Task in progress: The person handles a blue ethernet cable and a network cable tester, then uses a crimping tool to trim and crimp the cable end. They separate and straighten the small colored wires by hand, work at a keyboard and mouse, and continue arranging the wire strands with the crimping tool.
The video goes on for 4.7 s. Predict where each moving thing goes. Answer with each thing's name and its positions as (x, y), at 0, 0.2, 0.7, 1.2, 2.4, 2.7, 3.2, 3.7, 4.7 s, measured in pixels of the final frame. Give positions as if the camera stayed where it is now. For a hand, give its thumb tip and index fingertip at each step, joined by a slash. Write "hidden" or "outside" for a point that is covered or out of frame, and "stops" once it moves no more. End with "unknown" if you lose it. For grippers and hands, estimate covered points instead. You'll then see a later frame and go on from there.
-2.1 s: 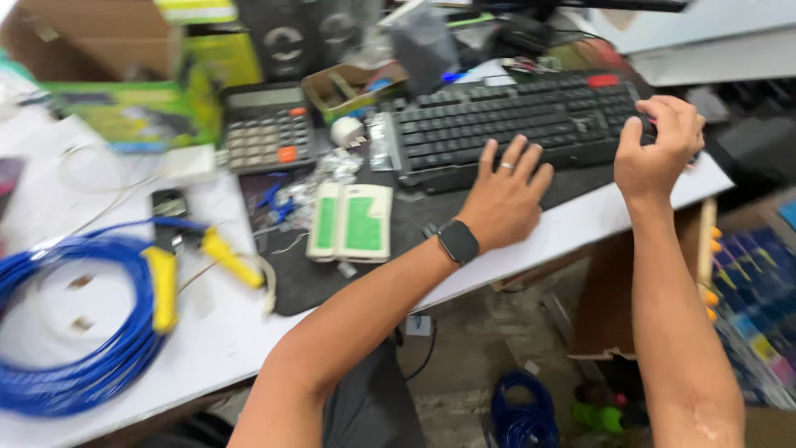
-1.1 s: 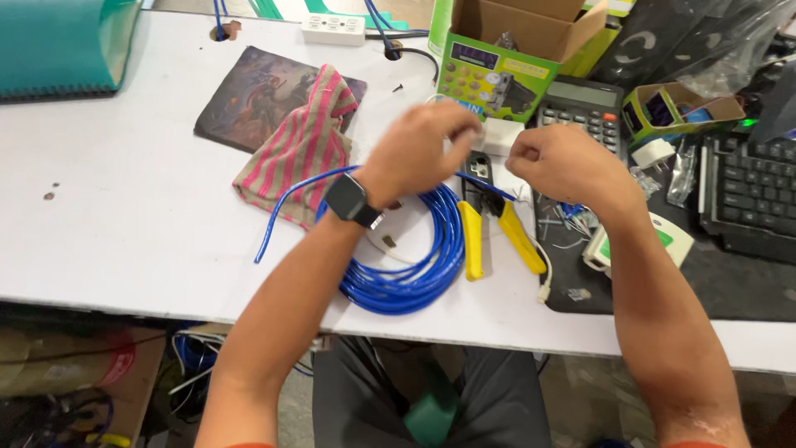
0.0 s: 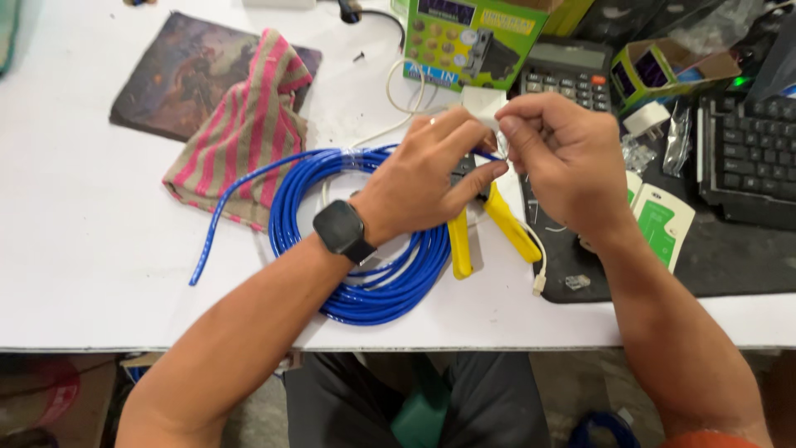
left hand: (500, 171)/(490, 149) (496, 160)/(489, 147) (479, 139)/(484, 132) (475, 161)/(486, 158) (460, 165)/(466, 150) (467, 161)/(473, 121) (474, 169)/(481, 130) (478, 176)/(484, 137) (482, 182)/(477, 142)
right hand: (508, 122)/(504, 120) (520, 116)/(510, 112) (540, 95)/(528, 115) (497, 139)/(495, 124) (477, 187)/(490, 183) (489, 138)/(507, 137) (508, 143)/(500, 138) (502, 151)/(501, 149) (494, 167)/(489, 151)

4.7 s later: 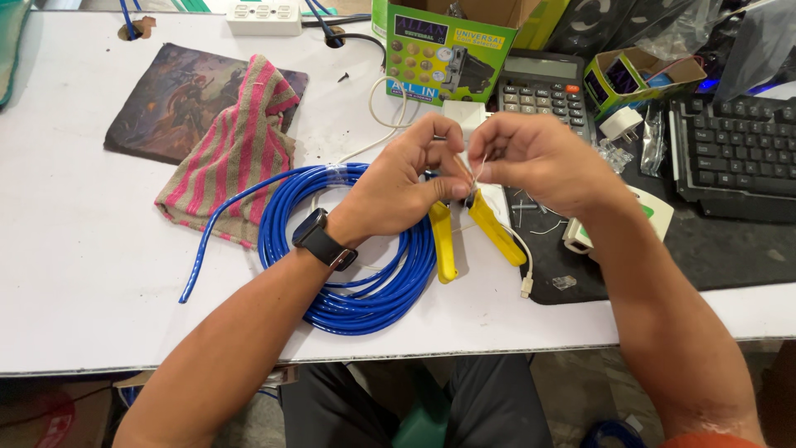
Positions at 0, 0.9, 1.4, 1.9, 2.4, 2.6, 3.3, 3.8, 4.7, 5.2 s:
left hand: (466, 190)/(459, 152) (463, 173)/(460, 150) (465, 172)/(460, 154) (462, 160)/(456, 150) (445, 152)/(453, 140) (437, 144)/(435, 140) (449, 168)/(449, 171) (444, 162)/(440, 159) (460, 205)/(482, 193) (436, 147)/(428, 150)
right hand: (477, 175)/(472, 160) (486, 155)/(489, 133) (479, 154)/(478, 156) (499, 119)/(485, 123) (455, 156)/(453, 146) (455, 160)/(452, 151) (455, 174)/(454, 168) (451, 178)/(457, 168) (453, 177)/(461, 169) (449, 172)/(460, 168)

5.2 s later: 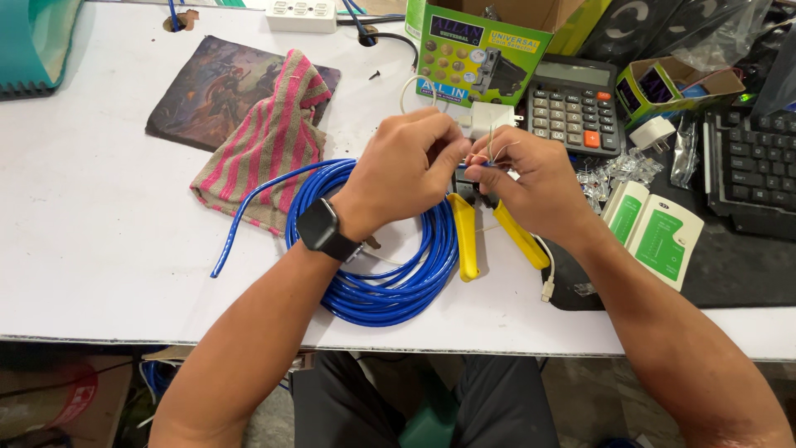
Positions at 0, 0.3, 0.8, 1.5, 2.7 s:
left hand: (464, 147)/(456, 150) (473, 169)/(472, 173) (478, 182)/(482, 175) (501, 195)/(491, 183) (471, 164)/(478, 167)

